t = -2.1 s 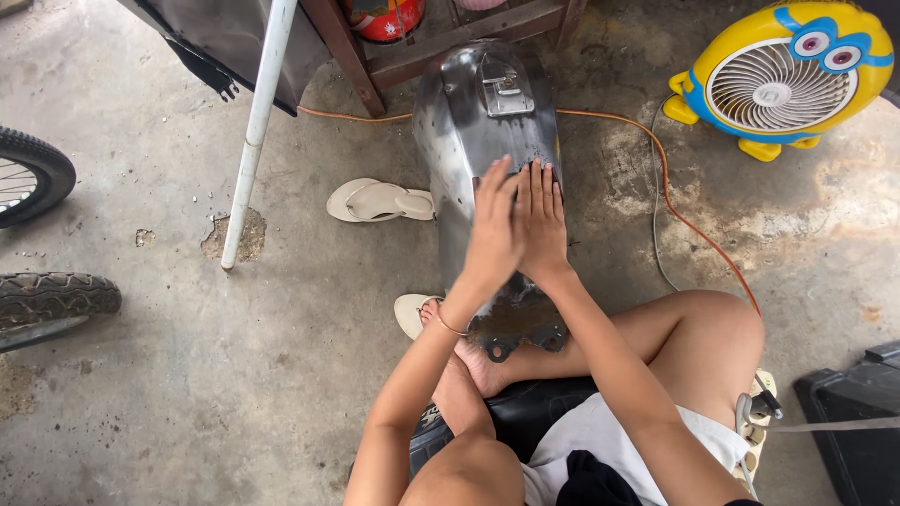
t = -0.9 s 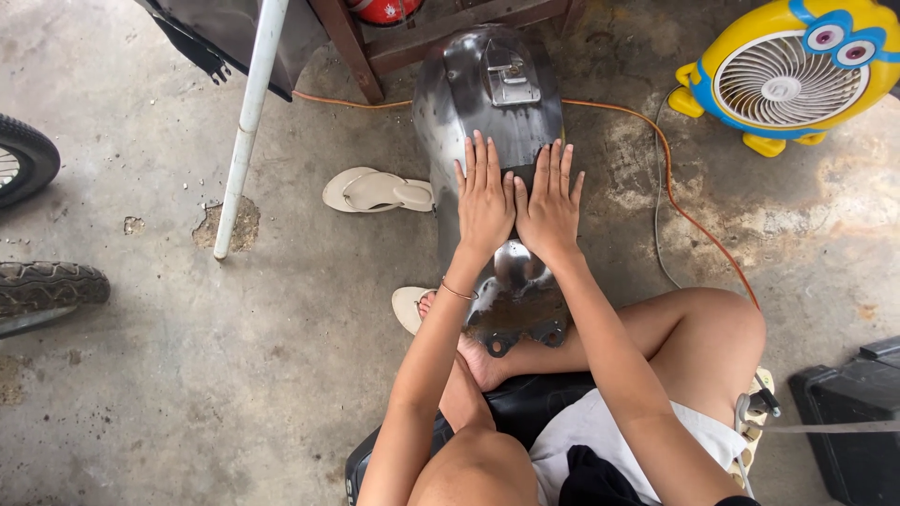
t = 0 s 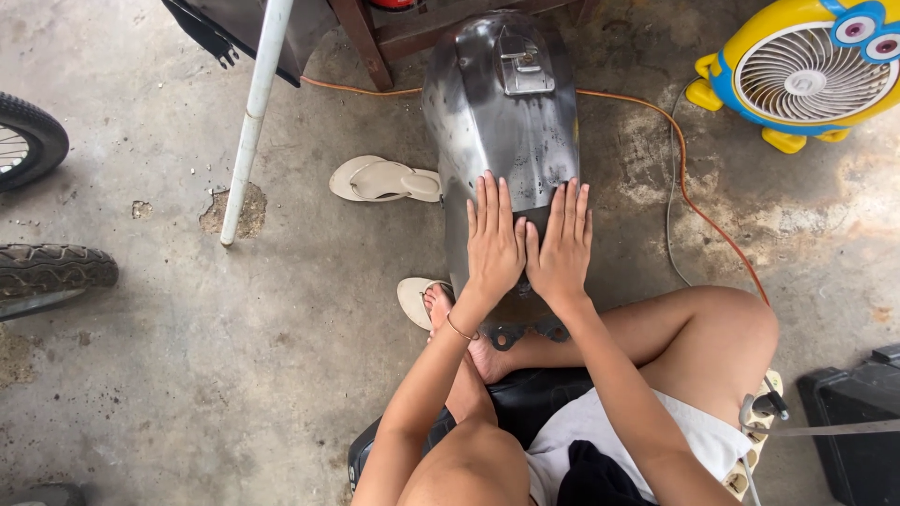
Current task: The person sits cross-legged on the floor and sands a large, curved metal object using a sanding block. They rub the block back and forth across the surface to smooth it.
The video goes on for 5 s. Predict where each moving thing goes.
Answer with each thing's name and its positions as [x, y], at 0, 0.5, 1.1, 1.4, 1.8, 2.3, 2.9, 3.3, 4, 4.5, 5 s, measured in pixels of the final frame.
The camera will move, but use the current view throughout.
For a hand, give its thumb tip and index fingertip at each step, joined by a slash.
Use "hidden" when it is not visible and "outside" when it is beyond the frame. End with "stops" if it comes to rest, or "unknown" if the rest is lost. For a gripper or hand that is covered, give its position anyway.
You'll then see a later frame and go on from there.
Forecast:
dark sandpaper sheet with maroon edge: [529, 242] [521, 166] [525, 244] [522, 186] [520, 194] [521, 207] [517, 216] [524, 223] [527, 213] [527, 208] [527, 184]
left hand: [522, 216]/[502, 178] [509, 137]/[485, 102] [517, 221]/[497, 183] [515, 160]/[492, 123] [511, 169]/[489, 132] [511, 184]/[490, 147] [508, 194]/[486, 156] [515, 200]/[494, 163] [520, 187]/[502, 148] [520, 183]/[499, 145] [520, 158]/[498, 120]
right hand: [528, 223]/[557, 186] [517, 145]/[547, 110] [523, 228]/[553, 190] [522, 168]/[552, 134] [517, 176]/[547, 141] [517, 192]/[547, 153] [514, 200]/[542, 161] [521, 207]/[550, 168] [528, 195]/[555, 158] [526, 191]/[554, 155] [527, 165]/[554, 129]

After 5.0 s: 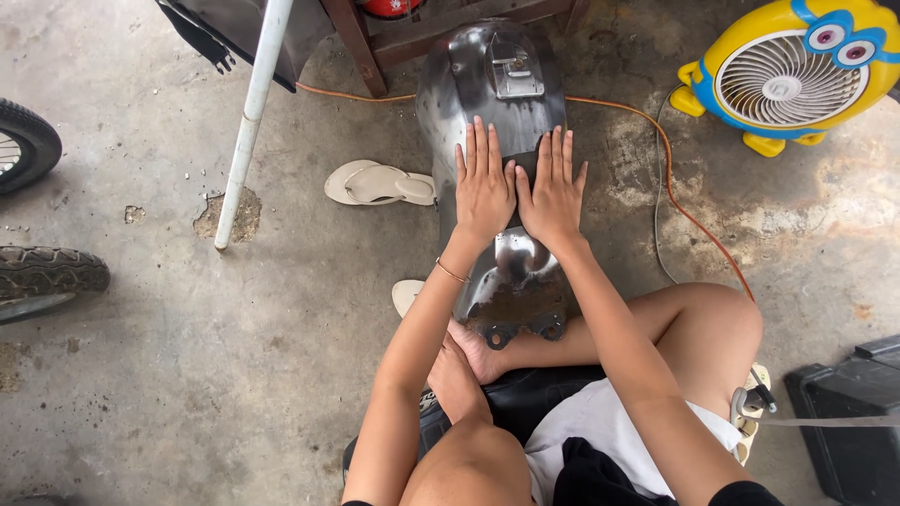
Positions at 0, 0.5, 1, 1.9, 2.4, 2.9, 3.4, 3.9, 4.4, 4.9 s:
dark sandpaper sheet with maroon edge: [519, 188] [522, 221] [519, 198] [528, 216] [529, 190] [526, 240] [518, 192] [519, 233] [511, 182] [516, 198]
left hand: [512, 162]/[491, 126] [516, 196]/[499, 157] [513, 171]/[494, 135] [524, 189]/[507, 150] [524, 163]/[507, 125] [520, 214]/[505, 175] [511, 167]/[491, 130] [513, 210]/[496, 171] [504, 156]/[485, 121] [508, 173]/[490, 135]
right hand: [518, 170]/[544, 135] [523, 204]/[548, 169] [521, 179]/[545, 145] [530, 198]/[554, 166] [531, 172]/[555, 140] [526, 222]/[552, 186] [517, 174]/[542, 140] [519, 218]/[545, 181] [511, 165]/[537, 130] [515, 181]/[541, 146]

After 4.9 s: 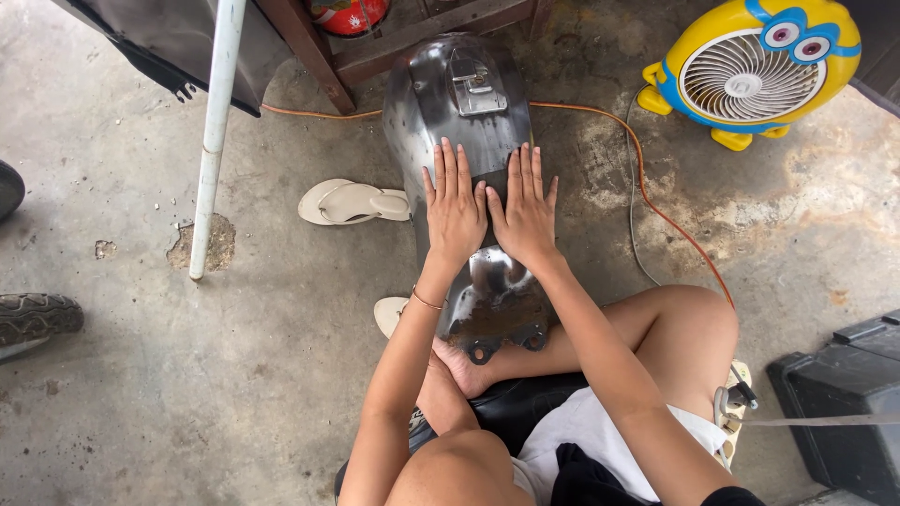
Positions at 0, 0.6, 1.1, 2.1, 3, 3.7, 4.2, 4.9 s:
dark sandpaper sheet with maroon edge: [492, 207] [502, 254] [509, 227] [507, 183] [509, 184] [510, 241] [525, 170] [517, 206]
left hand: [482, 182]/[461, 146] [485, 231]/[472, 196] [473, 221]/[448, 189] [458, 219]/[441, 188] [460, 222]/[444, 191] [461, 224]/[446, 193] [466, 222]/[447, 191] [473, 223]/[445, 191]
right hand: [490, 190]/[513, 153] [498, 239]/[520, 200] [469, 197]/[507, 162] [469, 159]/[504, 124] [471, 159]/[507, 124] [473, 223]/[505, 181] [491, 142]/[526, 115] [475, 186]/[507, 146]

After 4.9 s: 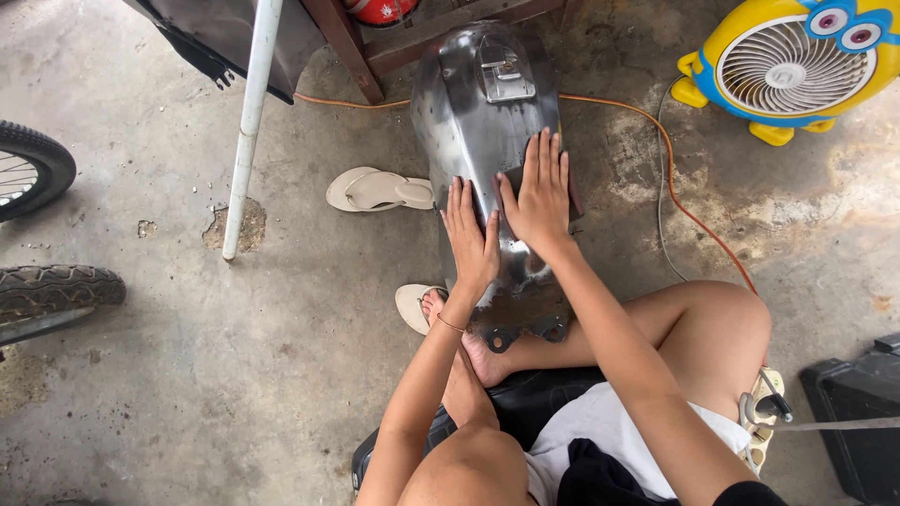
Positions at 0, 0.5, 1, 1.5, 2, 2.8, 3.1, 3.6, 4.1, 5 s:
dark sandpaper sheet with maroon edge: [540, 197] [538, 196] [536, 189] [536, 208] [538, 171] [538, 176] [539, 184] [536, 173] [537, 213] [536, 209]
right hand: [498, 176]/[532, 136] [501, 173]/[534, 135] [498, 167]/[530, 128] [497, 188]/[529, 148] [501, 149]/[535, 114] [501, 152]/[535, 117] [503, 160]/[536, 126] [499, 151]/[531, 115] [496, 195]/[527, 153] [495, 190]/[527, 148]

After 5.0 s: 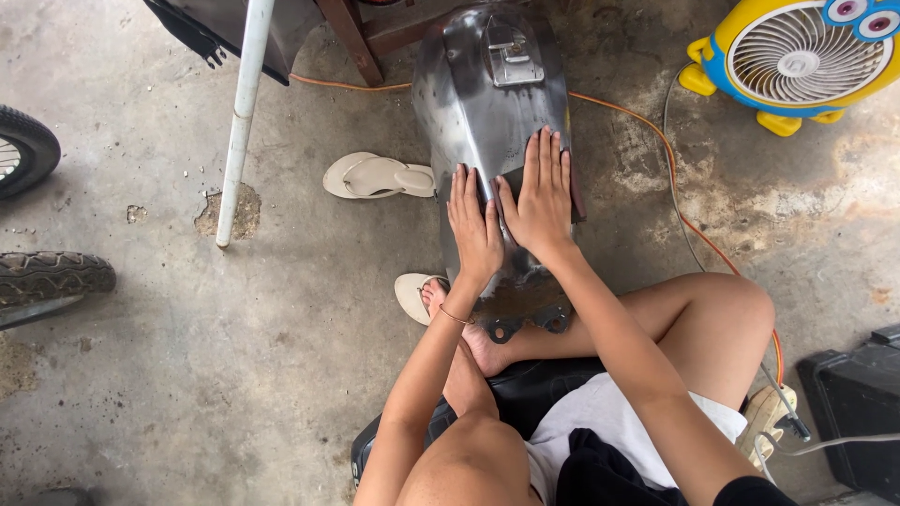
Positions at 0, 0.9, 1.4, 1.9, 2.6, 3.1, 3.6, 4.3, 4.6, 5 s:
dark sandpaper sheet with maroon edge: [540, 198] [546, 194] [552, 167] [555, 161] [551, 186] [546, 196] [553, 154] [549, 155] [543, 182] [543, 180]
right hand: [498, 178]/[532, 135] [504, 176]/[537, 133] [519, 138]/[553, 107] [519, 130]/[554, 99] [512, 156]/[545, 118] [510, 170]/[543, 130] [519, 129]/[556, 95] [516, 127]/[556, 98] [503, 159]/[544, 124] [504, 157]/[544, 120]

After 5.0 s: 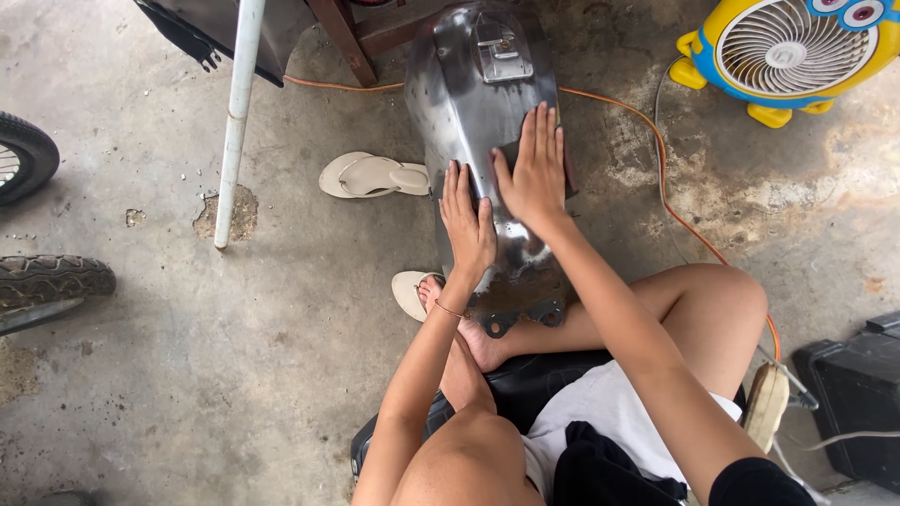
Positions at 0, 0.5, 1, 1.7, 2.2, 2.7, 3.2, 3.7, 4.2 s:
dark sandpaper sheet with maroon edge: [534, 171] [534, 156] [512, 181] [685, 293] [693, 301] [680, 299] [681, 295] [603, 259] [568, 241]
cream power strip with plugs: [765, 410] [765, 410] [765, 410] [765, 410] [765, 410] [754, 384] [764, 365] [763, 358] [753, 367]
left hand: [486, 198]/[465, 165] [487, 198]/[458, 168] [509, 179]/[473, 145] [653, 261]/[672, 230] [667, 269]/[691, 241] [659, 267]/[681, 240] [655, 264]/[676, 235] [574, 241]/[581, 208] [538, 227]/[539, 193]
right hand: [495, 150]/[534, 112] [498, 132]/[539, 99] [521, 159]/[530, 115] [723, 345]/[717, 336] [776, 413]/[775, 408] [735, 358]/[750, 361] [726, 356]/[758, 362] [727, 337]/[771, 327] [733, 344]/[762, 324]

